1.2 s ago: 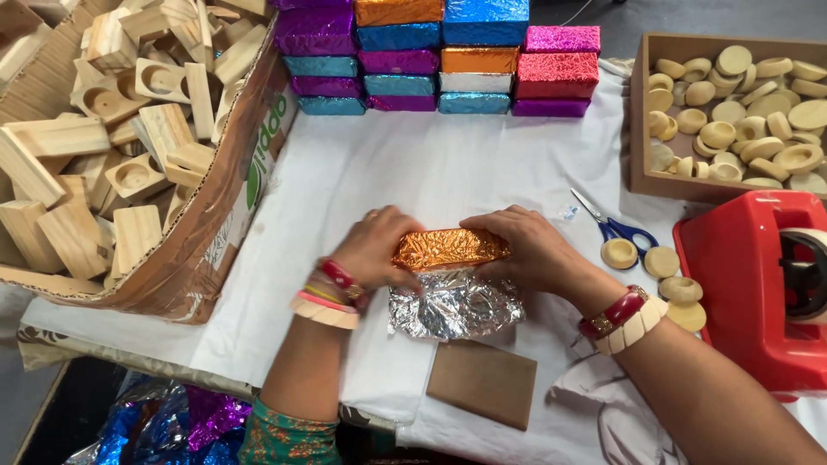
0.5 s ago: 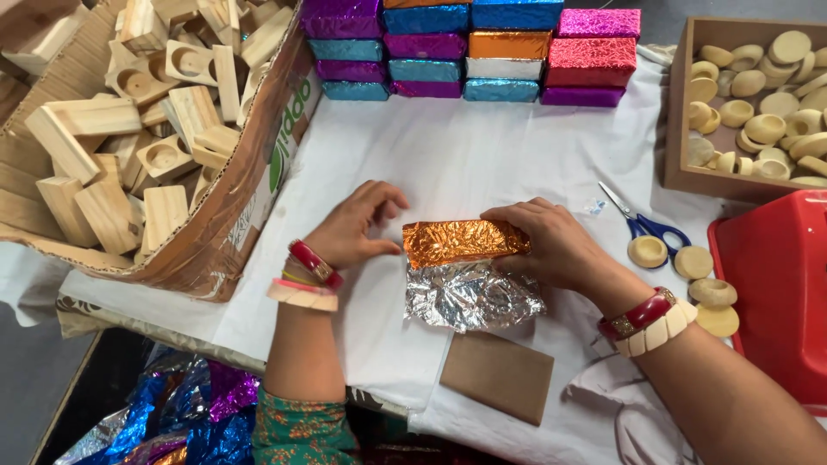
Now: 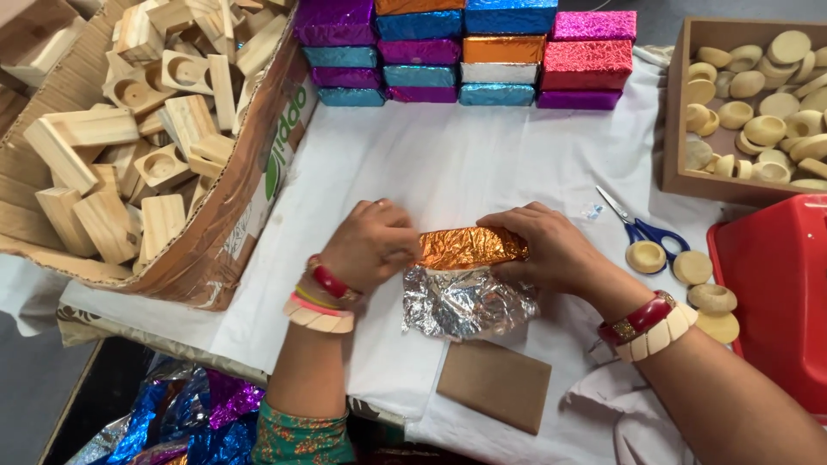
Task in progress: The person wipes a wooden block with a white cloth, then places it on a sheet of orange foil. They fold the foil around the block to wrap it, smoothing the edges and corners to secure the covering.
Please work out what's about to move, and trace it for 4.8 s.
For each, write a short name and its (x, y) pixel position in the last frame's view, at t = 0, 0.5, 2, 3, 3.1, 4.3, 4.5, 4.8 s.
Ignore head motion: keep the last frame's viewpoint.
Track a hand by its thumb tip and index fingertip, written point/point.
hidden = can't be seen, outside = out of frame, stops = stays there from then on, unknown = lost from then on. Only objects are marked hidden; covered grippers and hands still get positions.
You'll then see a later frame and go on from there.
left hand: (409, 261)/(411, 253) (378, 237)/(377, 251) (472, 274)/(464, 194) (463, 277)/(466, 225) (461, 276)/(466, 224) (464, 273)/(462, 221) stops

